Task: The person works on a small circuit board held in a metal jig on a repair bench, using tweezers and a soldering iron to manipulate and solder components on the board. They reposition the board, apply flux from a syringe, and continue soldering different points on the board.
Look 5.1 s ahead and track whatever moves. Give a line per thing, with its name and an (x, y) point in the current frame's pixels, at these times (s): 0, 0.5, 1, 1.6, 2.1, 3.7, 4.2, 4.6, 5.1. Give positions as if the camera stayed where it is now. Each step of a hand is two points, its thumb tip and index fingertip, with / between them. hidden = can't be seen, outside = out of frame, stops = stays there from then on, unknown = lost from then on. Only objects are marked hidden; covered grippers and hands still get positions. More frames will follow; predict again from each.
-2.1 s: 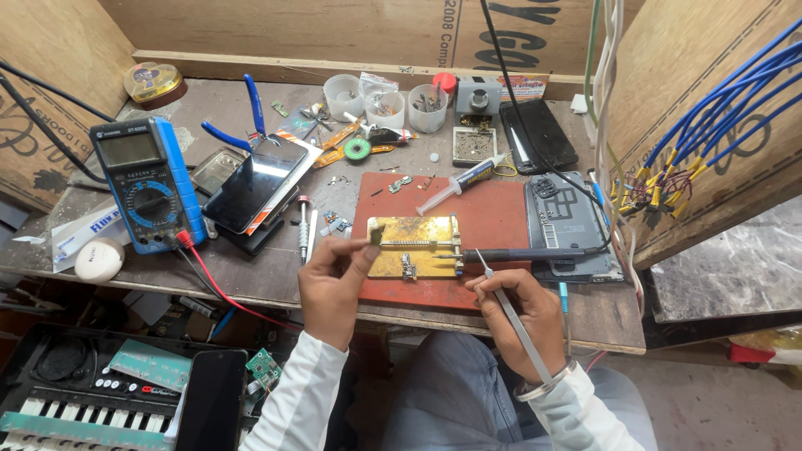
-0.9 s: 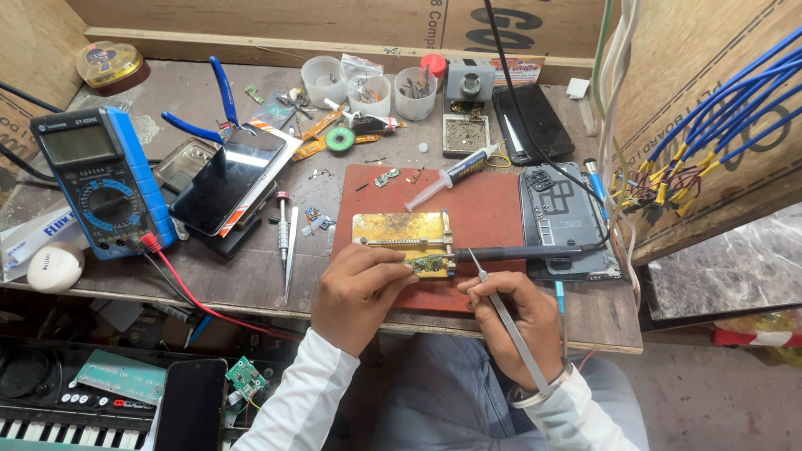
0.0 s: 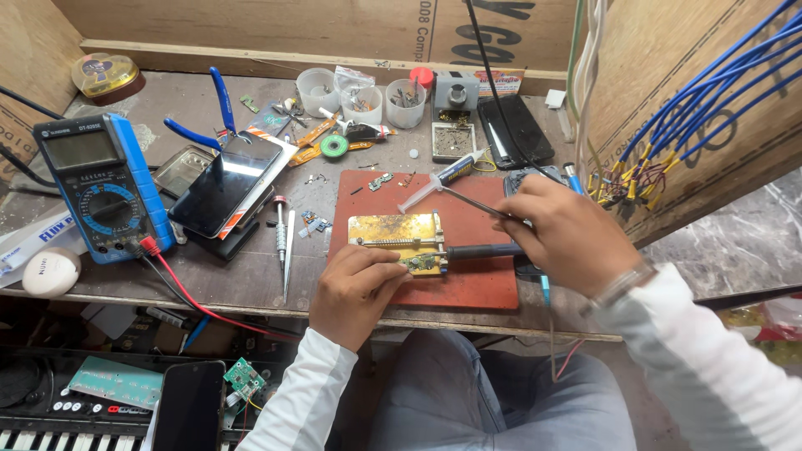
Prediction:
flux syringe: (441, 179) (441, 179) (431, 188) (511, 167) (514, 252) (509, 255) (510, 256) (502, 260) (522, 245)
right hand: (501, 225)/(509, 215) (491, 219)/(488, 202) (442, 193)/(427, 178) (511, 184)/(500, 160) (639, 254)/(528, 275) (608, 247)/(529, 277) (612, 249)/(530, 277) (600, 251)/(522, 281) (629, 247)/(533, 262)

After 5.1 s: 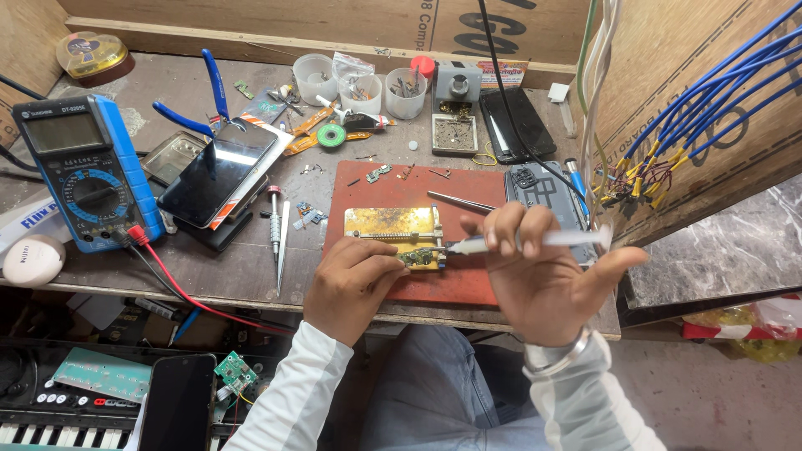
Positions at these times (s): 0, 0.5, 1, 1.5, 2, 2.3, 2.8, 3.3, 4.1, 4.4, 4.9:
metal tweezers: (474, 205) (474, 205) (470, 205) (468, 204) (481, 193) (518, 218) (529, 242) (519, 252) (517, 252) (518, 252) (576, 260)
flux syringe: (526, 242) (399, 181) (390, 184) (414, 177) stops
right hand: (635, 246)/(535, 259) (428, 183)/(393, 167) (414, 181)/(385, 170) (475, 208)/(470, 194) (485, 202)/(473, 184) (517, 229)/(511, 202) (526, 247)/(536, 236) (509, 255)/(531, 245) (502, 255)/(528, 243) (502, 254)/(527, 242) (547, 253)/(546, 237)

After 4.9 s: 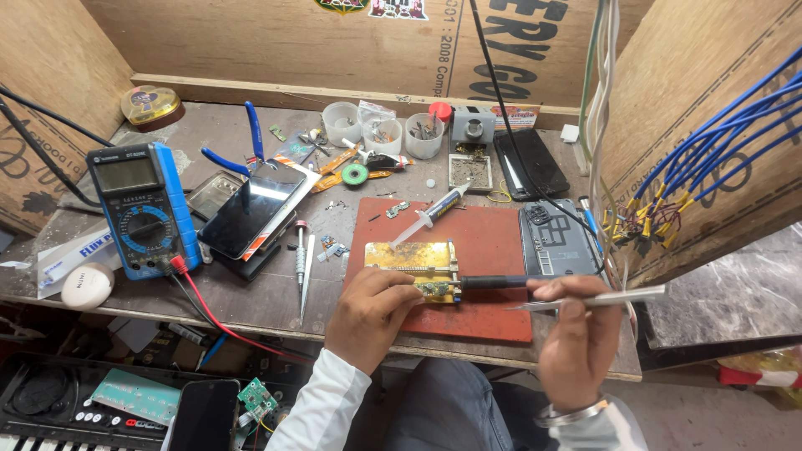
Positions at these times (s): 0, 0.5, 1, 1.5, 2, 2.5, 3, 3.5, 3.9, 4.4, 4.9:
small green circuit board: (434, 289) (416, 276) (413, 276) (415, 277) (421, 282) (430, 285) stops
metal tweezers: (589, 299) (506, 282) (544, 271) (503, 282) (504, 275) (504, 276) (569, 314) (534, 327) (521, 329) stops
dark-handled soldering iron: (509, 281) (499, 281) (518, 253) (498, 282) (500, 278) (501, 278) (514, 276) stops
left hand: (417, 300)/(415, 294) (402, 291)/(400, 283) (399, 290)/(395, 284) (402, 292)/(398, 285) (407, 298)/(404, 289) (412, 300)/(410, 292) (414, 299)/(412, 294) (416, 299)/(412, 294) (418, 296)/(413, 291) stops
right hand: (561, 291)/(559, 276) (508, 288)/(497, 265) (519, 277)/(516, 244) (503, 294)/(492, 271) (498, 288)/(495, 265) (499, 289)/(497, 263) (553, 313)/(528, 293) (575, 310)/(526, 319) (550, 314)/(508, 324) (543, 316)/(503, 328) (543, 318)/(502, 329)

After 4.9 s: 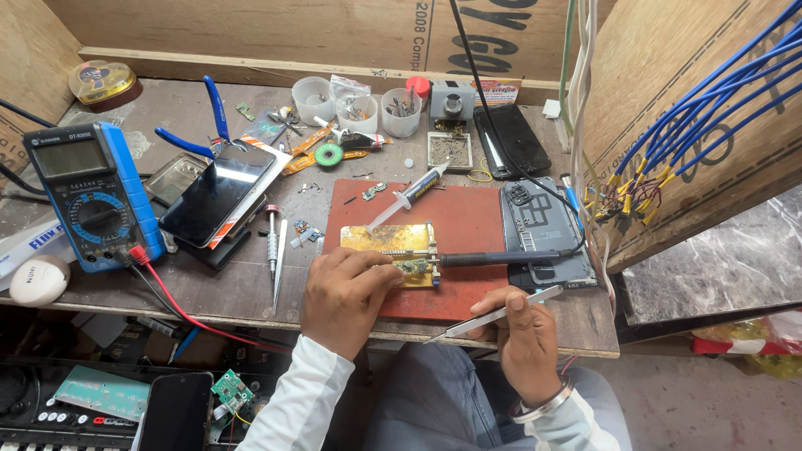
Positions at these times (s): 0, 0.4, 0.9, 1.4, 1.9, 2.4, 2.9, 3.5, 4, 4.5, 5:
metal tweezers: (496, 314) (496, 313) (496, 302) (504, 293) (510, 297) (505, 303) stops
right hand: (522, 298)/(482, 311) (522, 298)/(483, 309) (492, 301)/(484, 298) (479, 290)/(479, 279) (485, 293)/(483, 286) (477, 300)/(479, 296) stops

